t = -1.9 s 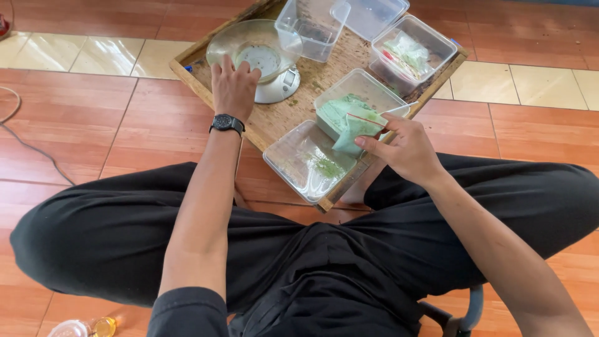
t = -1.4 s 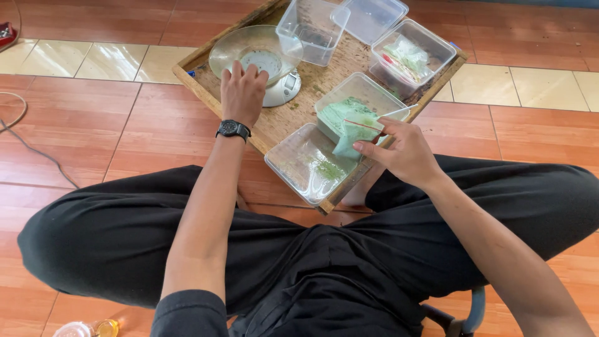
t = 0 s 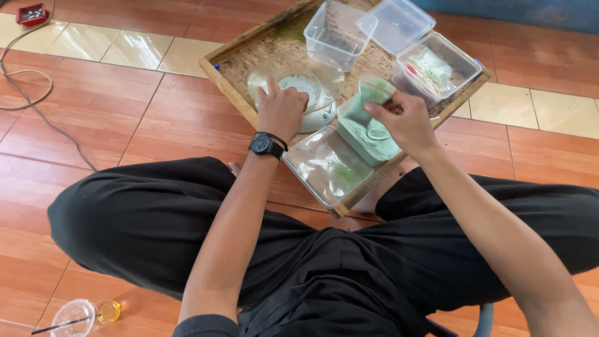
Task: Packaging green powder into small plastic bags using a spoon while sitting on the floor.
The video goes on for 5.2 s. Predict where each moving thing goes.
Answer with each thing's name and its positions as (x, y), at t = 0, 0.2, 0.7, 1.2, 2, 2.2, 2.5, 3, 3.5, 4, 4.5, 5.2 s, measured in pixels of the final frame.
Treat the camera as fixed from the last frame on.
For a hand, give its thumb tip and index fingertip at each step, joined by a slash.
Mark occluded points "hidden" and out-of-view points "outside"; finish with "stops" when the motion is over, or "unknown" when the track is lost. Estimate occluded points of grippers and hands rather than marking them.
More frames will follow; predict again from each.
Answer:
small zip bag full of green powder: (369, 99) (337, 63) (303, 62) (298, 72) stops
white kitchen scale with clear bowl: (297, 95) (296, 93) (284, 96) stops
empty clear plastic container: (339, 36) (339, 36) (339, 36) (339, 36) (336, 53) (334, 54) (341, 55) stops
small clear zip bag with green residue: hidden hidden hidden hidden hidden hidden hidden hidden (444, 69) (436, 47) (345, 135) (327, 128)
left hand: (294, 110)/(296, 110) (299, 103)/(299, 108) (337, 122)/(332, 116) (360, 133)/(354, 132) (395, 176)/(392, 166) (412, 235)/(418, 224) (410, 269)/(438, 249) (415, 267)/(442, 250) (414, 269)/(442, 251) (398, 196)/(413, 175) (364, 143)/(338, 113) (343, 133)/(320, 104)
right hand: (359, 109)/(376, 116) (341, 75)/(344, 66) (319, 62)/(320, 60) (350, 50)/(344, 46) (351, 81)/(353, 73) (356, 74)/(353, 58) (416, 87)/(425, 90) (438, 74)/(435, 70) (436, 76)/(436, 73) (452, 65)/(447, 51) (376, 143)/(356, 130) (422, 111)/(420, 97)

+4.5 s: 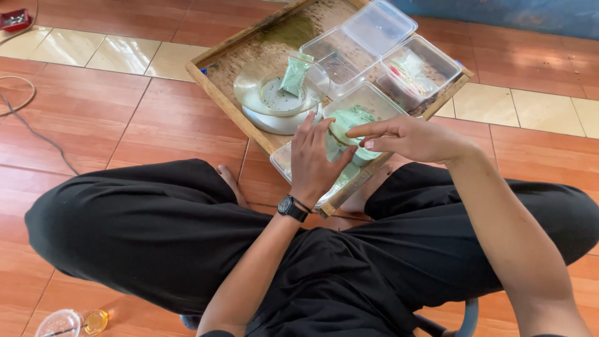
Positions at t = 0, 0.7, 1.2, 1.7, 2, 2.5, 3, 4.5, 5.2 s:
small clear zip bag with green residue: (339, 139) (322, 131) (320, 137) (323, 141) (327, 142) (328, 142) (332, 143) (333, 142) (310, 130)
metal spoon: (380, 129) (381, 129) (380, 133) (376, 126) (376, 126) (375, 120) (366, 115) (360, 120) (380, 116)
left hand: (357, 146)/(333, 117) (338, 136)/(316, 108) (335, 141)/(323, 122) (339, 142)/(326, 123) (342, 146)/(327, 123) (344, 144)/(333, 133) (347, 146)/(337, 134) (345, 144)/(335, 127) (317, 128)/(312, 117)
right hand: (369, 147)/(350, 134) (411, 119)/(410, 105) (403, 129)/(402, 125) (405, 122)/(404, 123) (401, 120)/(404, 123) (404, 114)/(407, 119) (399, 110)/(393, 113) (394, 115)/(391, 114) (406, 112)/(410, 114)

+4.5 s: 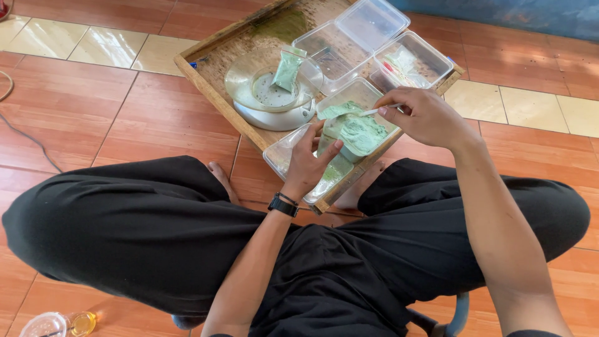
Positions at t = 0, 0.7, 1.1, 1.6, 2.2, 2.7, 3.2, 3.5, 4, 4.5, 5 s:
small clear zip bag with green residue: (328, 138) (304, 126) (315, 131) (324, 139) (322, 136) (316, 132) (325, 138) (323, 140) (319, 133) (325, 139) (325, 139)
metal spoon: (354, 116) (373, 112) (372, 120) (365, 112) (365, 102) (371, 120) (365, 110) (358, 113) (369, 122) (368, 111) (361, 111)
left hand: (340, 140)/(328, 123) (312, 124)/(306, 112) (329, 132)/(314, 118) (343, 143)/(327, 128) (335, 137)/(324, 124) (319, 131)/(321, 123) (334, 139)/(330, 132) (334, 140)/(329, 129) (320, 135)/(321, 124) (335, 141)/(328, 130) (336, 141)/(328, 128)
right hand: (388, 110)/(384, 109) (399, 108)/(402, 109) (396, 112)/(403, 119) (399, 105)/(390, 107) (397, 102)/(393, 100) (394, 110)/(400, 119) (401, 103)/(390, 105) (393, 109)/(386, 107) (390, 114)/(394, 118) (402, 104)/(395, 107) (393, 107)/(386, 106)

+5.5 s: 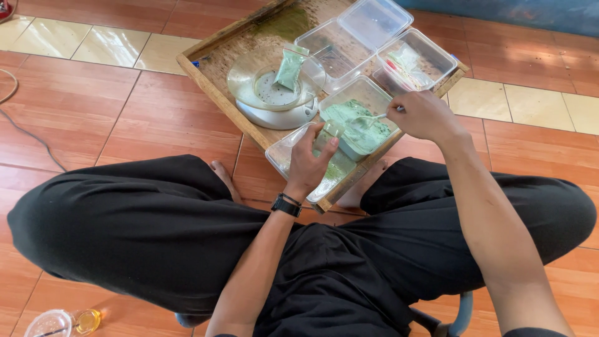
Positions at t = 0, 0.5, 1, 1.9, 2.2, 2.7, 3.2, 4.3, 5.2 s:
metal spoon: (370, 119) (366, 108) (374, 102) (372, 111) (365, 111) (379, 109) (371, 118) (376, 113) (367, 107)
right hand: (392, 111)/(395, 116) (401, 101)/(396, 106) (401, 100)/(400, 98) (399, 103)/(399, 108) (393, 104)/(388, 106) (403, 103)/(405, 102) (395, 108)/(398, 113) (400, 108)/(403, 107) (401, 100)/(394, 105)

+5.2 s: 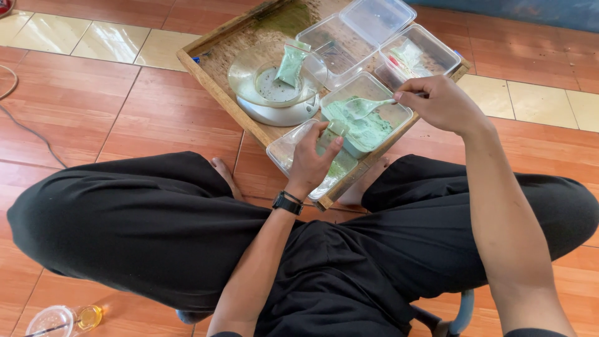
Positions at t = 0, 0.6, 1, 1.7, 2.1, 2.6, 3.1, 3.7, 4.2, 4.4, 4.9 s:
right hand: (403, 98)/(396, 103) (405, 102)/(407, 102) (395, 109)/(396, 113) (402, 98)/(396, 102) (401, 101)/(396, 104) (400, 105)/(402, 105) (404, 103)/(401, 106) (394, 103)/(390, 102) (392, 109)/(395, 112) (396, 109)/(397, 115) (400, 98)/(395, 101)

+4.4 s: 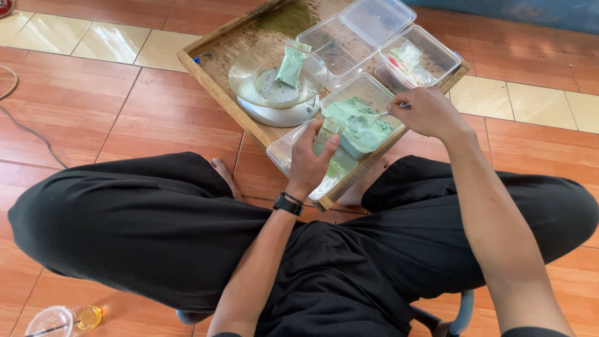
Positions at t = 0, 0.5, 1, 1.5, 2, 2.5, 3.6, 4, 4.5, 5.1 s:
metal spoon: (372, 117) (367, 104) (374, 102) (372, 116) (367, 105) (370, 99) (365, 105) (370, 98) (372, 117) (365, 106)
left hand: (340, 136)/(333, 123) (340, 136)/(334, 124) (340, 137)/(333, 125) (339, 137)/(332, 124) (341, 137)/(334, 126) (341, 136)/(334, 124) (337, 132)/(333, 121) (338, 131)/(332, 121) (329, 126)/(336, 128) (338, 135)/(334, 127)
right hand: (395, 110)/(396, 115) (400, 98)/(395, 101) (399, 100)/(399, 97) (395, 107)/(396, 111) (401, 98)/(395, 101) (402, 96)/(397, 95) (399, 98)/(392, 100) (400, 96)/(397, 94) (395, 109)/(396, 112) (398, 99)/(391, 102)

